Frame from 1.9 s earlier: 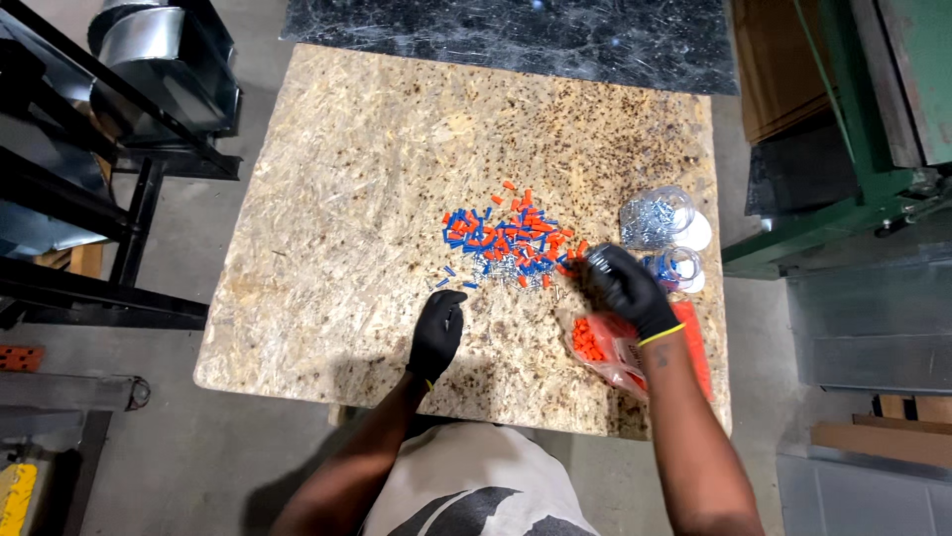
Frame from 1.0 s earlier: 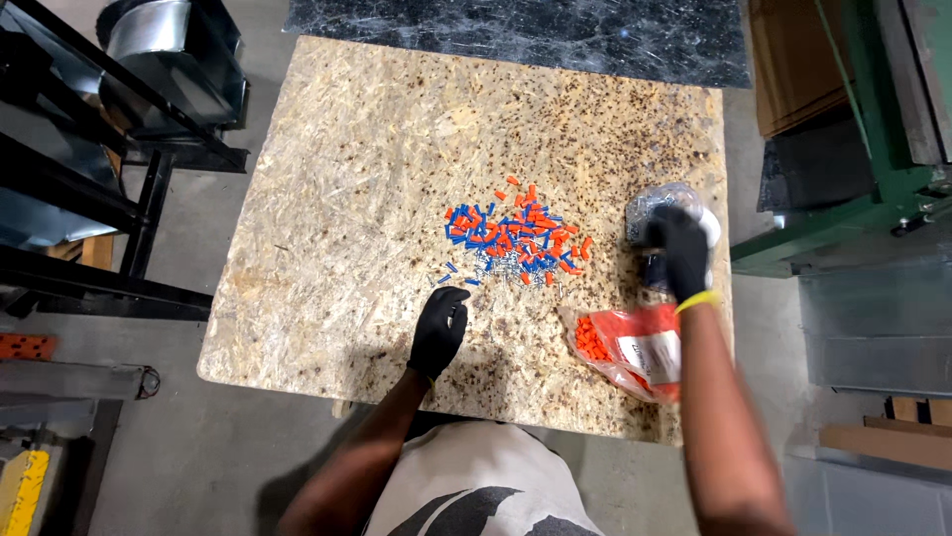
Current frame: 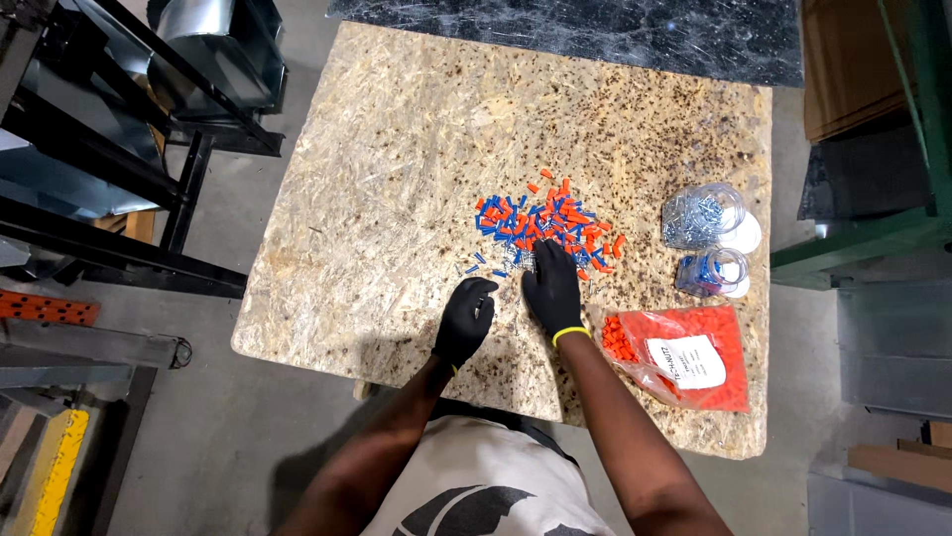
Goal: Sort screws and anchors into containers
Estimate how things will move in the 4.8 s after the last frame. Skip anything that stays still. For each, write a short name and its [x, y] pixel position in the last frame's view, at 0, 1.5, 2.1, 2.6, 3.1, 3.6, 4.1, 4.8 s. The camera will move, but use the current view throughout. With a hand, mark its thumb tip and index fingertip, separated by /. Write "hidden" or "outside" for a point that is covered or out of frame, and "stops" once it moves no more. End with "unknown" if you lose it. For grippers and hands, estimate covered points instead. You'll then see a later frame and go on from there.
handful of silver screws: [534, 262] [515, 302] [596, 274] [735, 215] hidden hidden hidden hidden
left hand: [489, 295]/[497, 283] [485, 291]/[496, 280] [486, 291]/[497, 281] [488, 293]/[495, 282] [490, 293]/[495, 280] [488, 305]/[498, 291] [499, 302]/[509, 294] [494, 223]/[494, 205]
right hand: [526, 268]/[537, 238] [513, 313]/[513, 308] [601, 274]/[595, 266] [726, 229]/[733, 213] [717, 207]/[720, 201] [570, 291]/[569, 286] [540, 316]/[537, 304] [625, 252]/[624, 239]

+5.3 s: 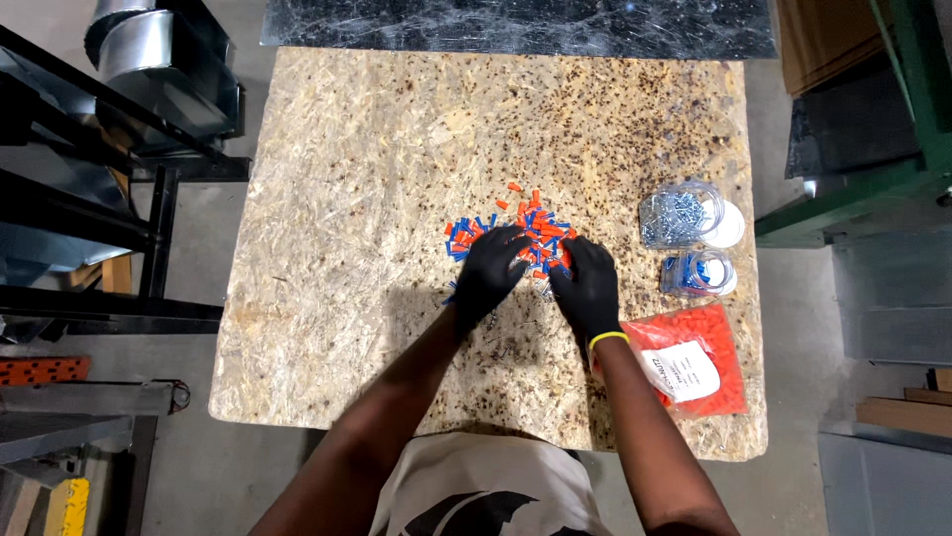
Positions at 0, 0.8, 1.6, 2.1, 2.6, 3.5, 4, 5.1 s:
handful of orange anchors: hidden hidden hidden [564, 289] [554, 297] [557, 325] [557, 338] [605, 352]
left hand: [530, 258]/[532, 238] [541, 262]/[546, 249] [534, 277]/[544, 261] [574, 290]/[575, 279] [490, 255]/[497, 250] [509, 292]/[509, 292] [510, 299]/[511, 292] [504, 319]/[511, 306]
right hand: [551, 266]/[565, 241] [559, 268]/[558, 263] [570, 277]/[569, 259] [577, 277]/[561, 269] [557, 287]/[552, 269] [574, 310]/[554, 295] [580, 318]/[551, 304] [623, 345]/[604, 332]

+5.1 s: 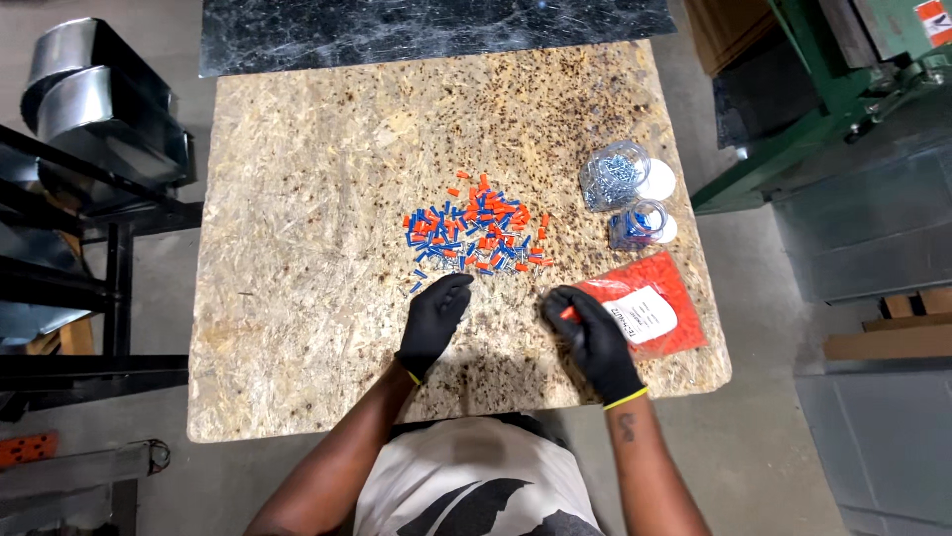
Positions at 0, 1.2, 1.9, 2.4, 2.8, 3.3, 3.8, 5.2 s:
handful of orange anchors: hidden hidden [516, 311] [522, 324] [517, 320] [521, 327] [532, 327] [603, 312]
left hand: [467, 292]/[471, 279] [474, 270]/[475, 255] [498, 290]/[499, 283] [483, 276]/[482, 264] [494, 271]/[501, 258] [493, 281]/[495, 273] [522, 276]/[528, 262] [482, 315]/[490, 314]
right hand: [582, 302]/[564, 295] [539, 306]/[534, 305] [522, 295]/[506, 287] [532, 302]/[512, 294] [529, 301]/[509, 291] [534, 309]/[515, 299] [544, 314]/[527, 303] [622, 293]/[598, 288]

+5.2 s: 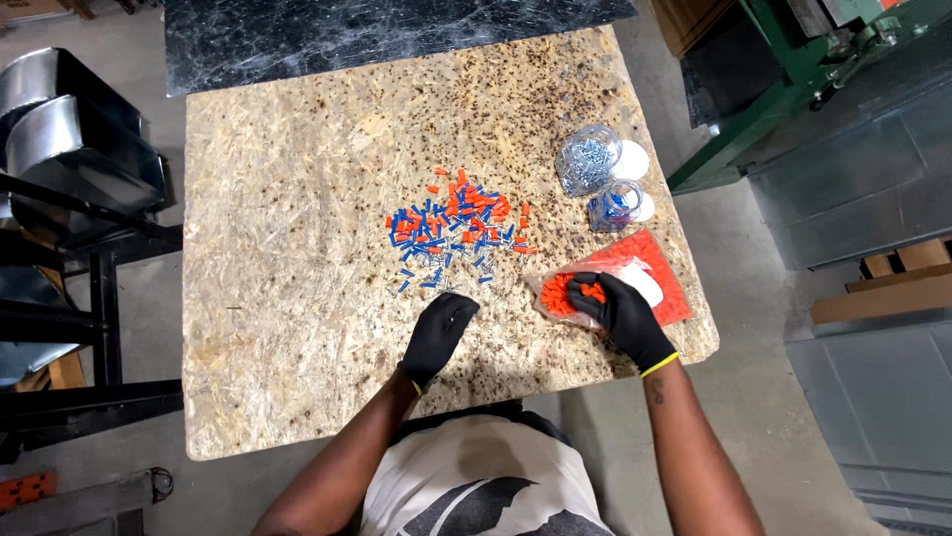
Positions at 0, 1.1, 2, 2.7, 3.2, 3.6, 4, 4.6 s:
handful of orange anchors: hidden hidden [555, 326] [555, 307] [559, 306] [594, 291] hidden hidden
left hand: [470, 304]/[478, 303] [515, 254]/[517, 247] [525, 229]/[530, 219] [535, 246]/[538, 243] [564, 288]/[566, 275] [555, 325]/[569, 309] [500, 284]/[507, 269] [496, 280]/[490, 287]
right hand: [607, 272]/[583, 269] [566, 312]/[550, 308] [575, 307]/[552, 294] [581, 299]/[562, 282] [585, 297]/[562, 283] [598, 284]/[589, 265] [592, 282]/[590, 279] [525, 286]/[505, 284]

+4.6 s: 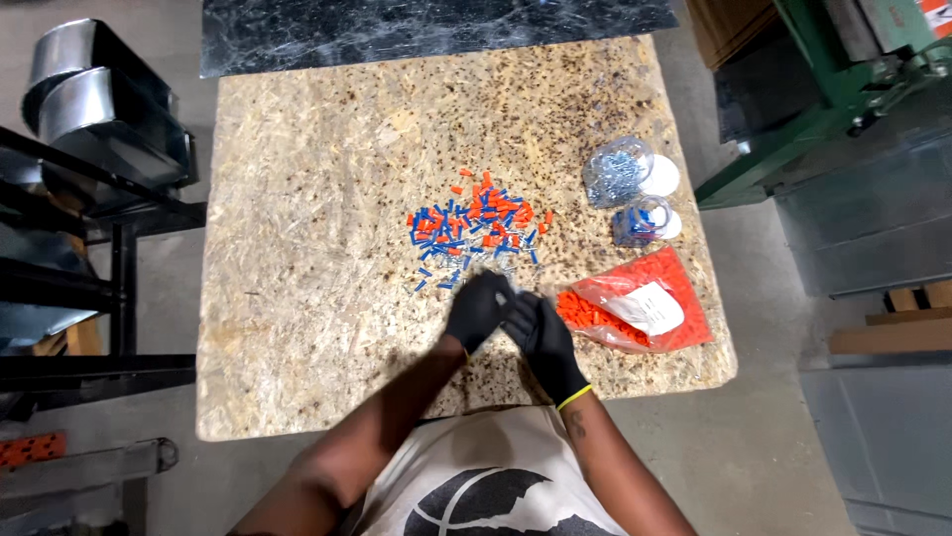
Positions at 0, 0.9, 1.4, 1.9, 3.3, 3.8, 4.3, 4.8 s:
handful of blue anchors: hidden [521, 322] [511, 321] [505, 333] [493, 338] [491, 337] [499, 333] [498, 333]
left hand: [514, 290]/[507, 296] [489, 303]/[489, 298] [500, 313]/[500, 305] [435, 294]/[440, 290] [429, 275]/[432, 274] [451, 288]/[449, 283] [435, 289]/[444, 279] [477, 302]/[475, 307]
right hand: [542, 298]/[522, 294] [539, 306]/[515, 303] [529, 308]/[510, 303] [524, 316]/[498, 312] [506, 322]/[481, 319] [506, 320]/[481, 317] [515, 315]/[489, 306] [514, 313]/[491, 304]

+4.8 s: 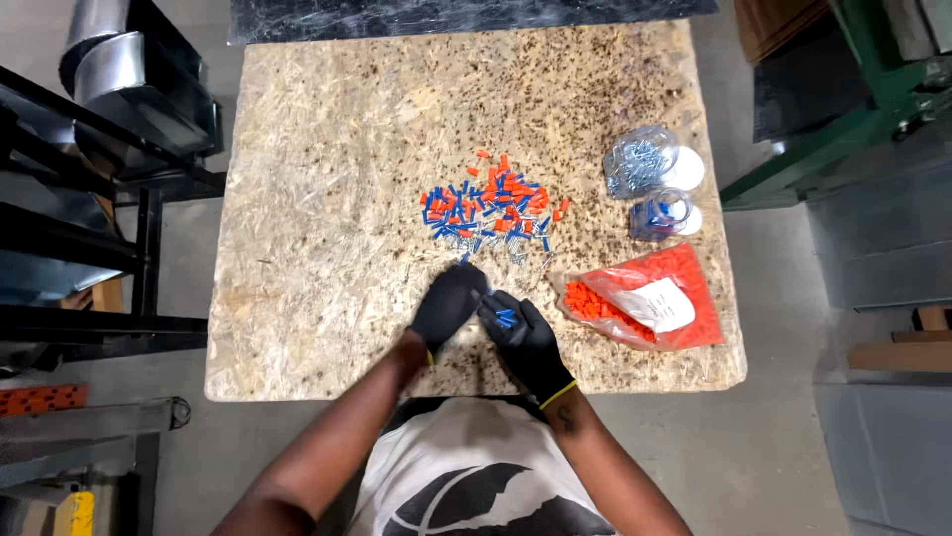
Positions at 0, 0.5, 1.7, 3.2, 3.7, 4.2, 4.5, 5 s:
handful of blue anchors: [506, 319] [676, 226] hidden hidden hidden hidden hidden hidden
small cluster of silver screws: hidden hidden hidden [463, 267] [465, 276] [467, 288] stops
left hand: [487, 285]/[484, 290] [483, 288]/[494, 278] [472, 257]/[465, 252] [468, 299]/[472, 282] [453, 291]/[456, 256] [446, 288]/[450, 271] [403, 280]/[415, 263] [433, 283]/[444, 276]
right hand: [524, 299]/[501, 289] [698, 215]/[677, 205] [591, 240]/[575, 241] [695, 180]/[680, 193] [483, 314]/[494, 282] [479, 292]/[473, 262] [492, 292]/[488, 260] [485, 291]/[480, 262]

